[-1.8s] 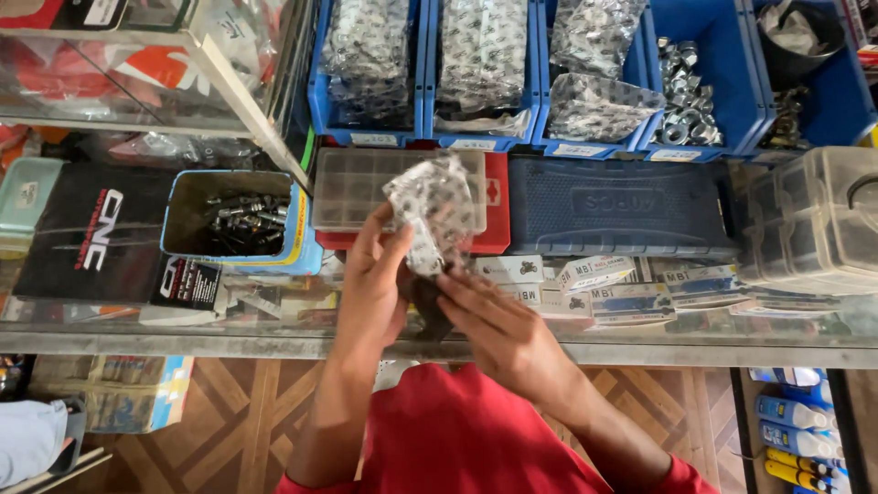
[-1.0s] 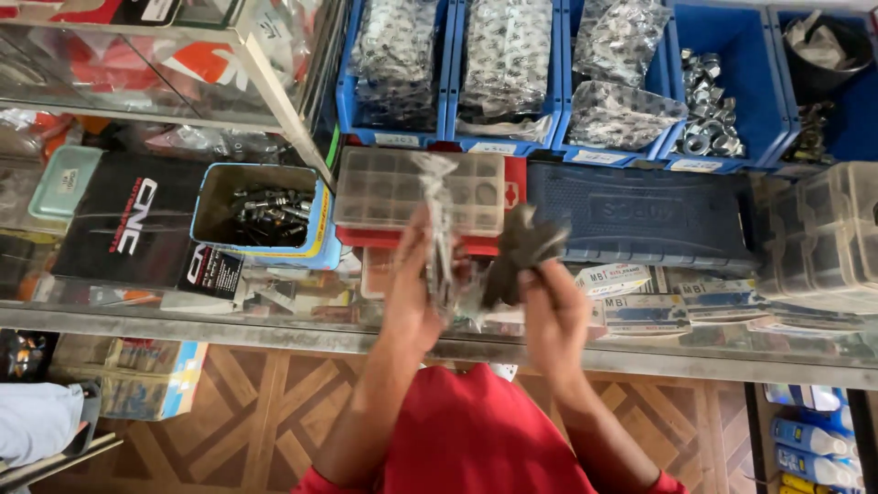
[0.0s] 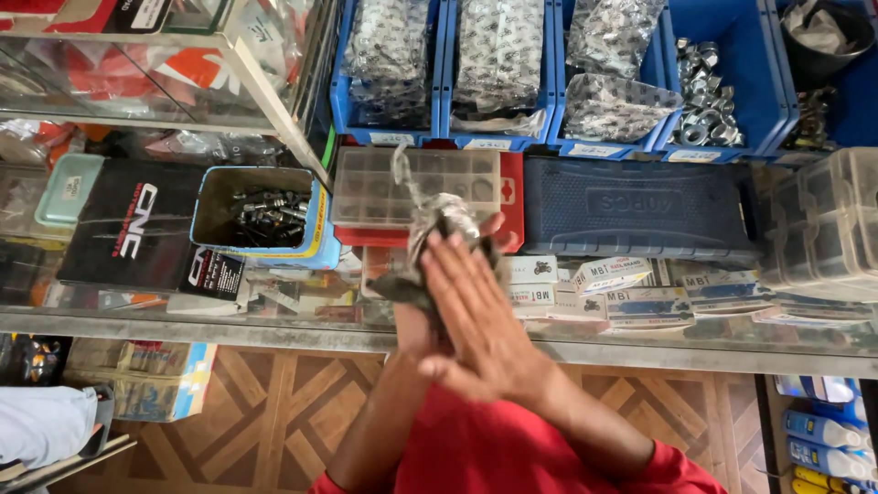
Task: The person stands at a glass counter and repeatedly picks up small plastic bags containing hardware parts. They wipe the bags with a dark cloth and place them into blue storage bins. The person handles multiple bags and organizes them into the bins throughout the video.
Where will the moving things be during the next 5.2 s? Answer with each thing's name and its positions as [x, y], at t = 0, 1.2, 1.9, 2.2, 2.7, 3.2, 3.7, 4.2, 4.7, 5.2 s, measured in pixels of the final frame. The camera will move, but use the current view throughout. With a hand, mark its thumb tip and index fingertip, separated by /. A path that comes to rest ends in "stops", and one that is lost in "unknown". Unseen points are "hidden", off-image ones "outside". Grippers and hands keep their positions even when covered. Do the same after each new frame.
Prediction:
printed clear plastic bag of parts: [436, 226] [504, 286] [498, 195] [520, 25] [501, 16] [509, 17] [500, 14] [499, 20] outside [563, 9]
dark cloth: [428, 281] [533, 236] [547, 264] [552, 274] stops
left hand: [398, 244]/[479, 211] [473, 282]/[513, 259] [513, 181]/[507, 107] outside [484, 26]/outside [520, 66]/[499, 3] [503, 71]/[490, 14] [487, 63]/[478, 9] [527, 20]/outside [542, 82]/outside
right hand: [429, 357]/[428, 252] [536, 235]/[518, 233] [495, 271]/[512, 130] [515, 92]/outside [502, 77]/[501, 5] [559, 58]/outside [543, 65]/[539, 4] [560, 50]/outside outside outside/[565, 0]

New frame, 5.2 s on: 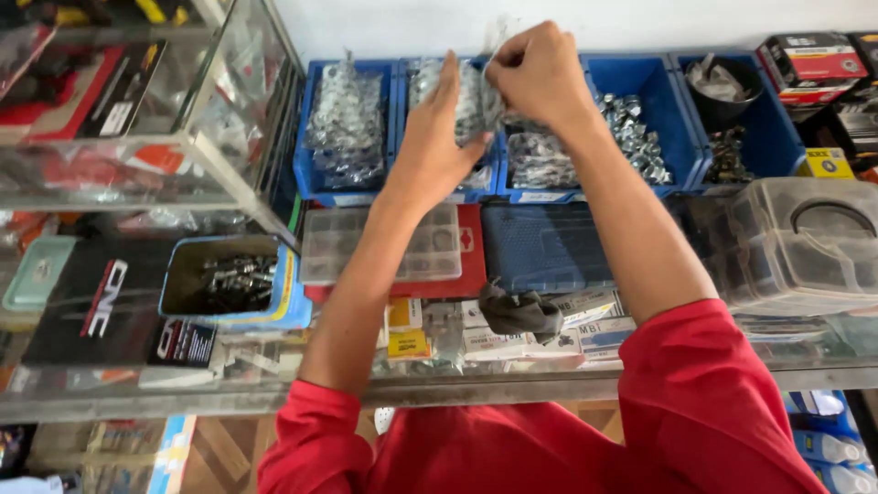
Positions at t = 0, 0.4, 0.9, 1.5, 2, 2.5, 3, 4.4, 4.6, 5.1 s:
printed clear plastic bag of parts: [494, 80] [488, 78] [487, 79] [477, 89] [487, 90] stops
dark cloth: [520, 312] [520, 312] [520, 312] [520, 312] [520, 312] [520, 312] [540, 322] [677, 325] stops
printed clear plastic bag of parts: [542, 159] [542, 159] [542, 159] [542, 159] [542, 159] [542, 159] [542, 159] [553, 175] [550, 192] [571, 205]
crinkled plastic bag of metal parts: [520, 83] [520, 83] [520, 83] [520, 83] [520, 83] [520, 83] [520, 83] [520, 83] [520, 83] [596, 113]
left hand: [484, 140]/[458, 60] [458, 149]/[455, 112] [458, 153]/[449, 108] [455, 152]/[448, 111] [434, 177]/[425, 133] [471, 297]/[474, 269] [545, 343]/[540, 317] [548, 330]/[555, 310] [573, 268]/[578, 240] [569, 229]/[582, 193]
right hand: [494, 66]/[494, 72] [491, 86]/[495, 77] [495, 88]/[492, 78] [495, 96]/[484, 88] [527, 110]/[540, 76] [574, 187]/[585, 111] [569, 345]/[539, 280] [581, 185]/[580, 176] [598, 204]/[584, 196] [546, 182]/[543, 94]

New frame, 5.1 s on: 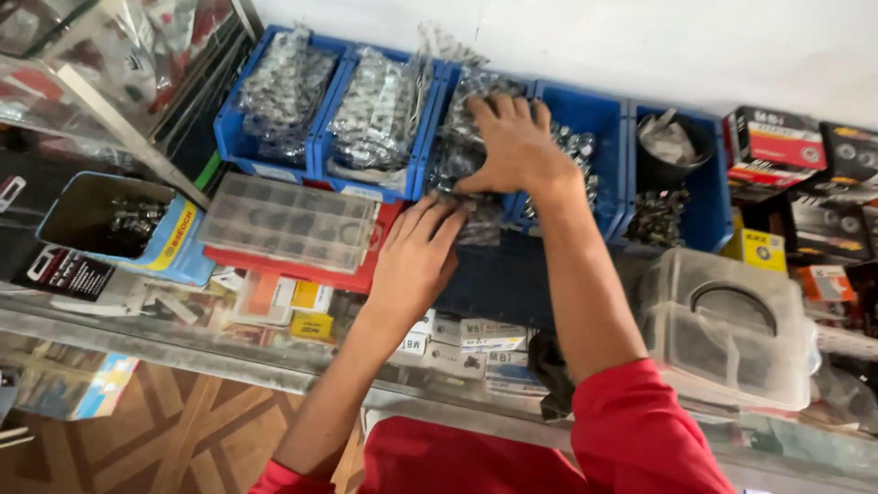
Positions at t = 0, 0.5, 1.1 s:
left hand: [447, 242]/[463, 207] [441, 235]/[451, 206] [434, 223]/[439, 207]
right hand: [462, 190]/[474, 98] [479, 180]/[474, 107] [472, 183]/[466, 108]

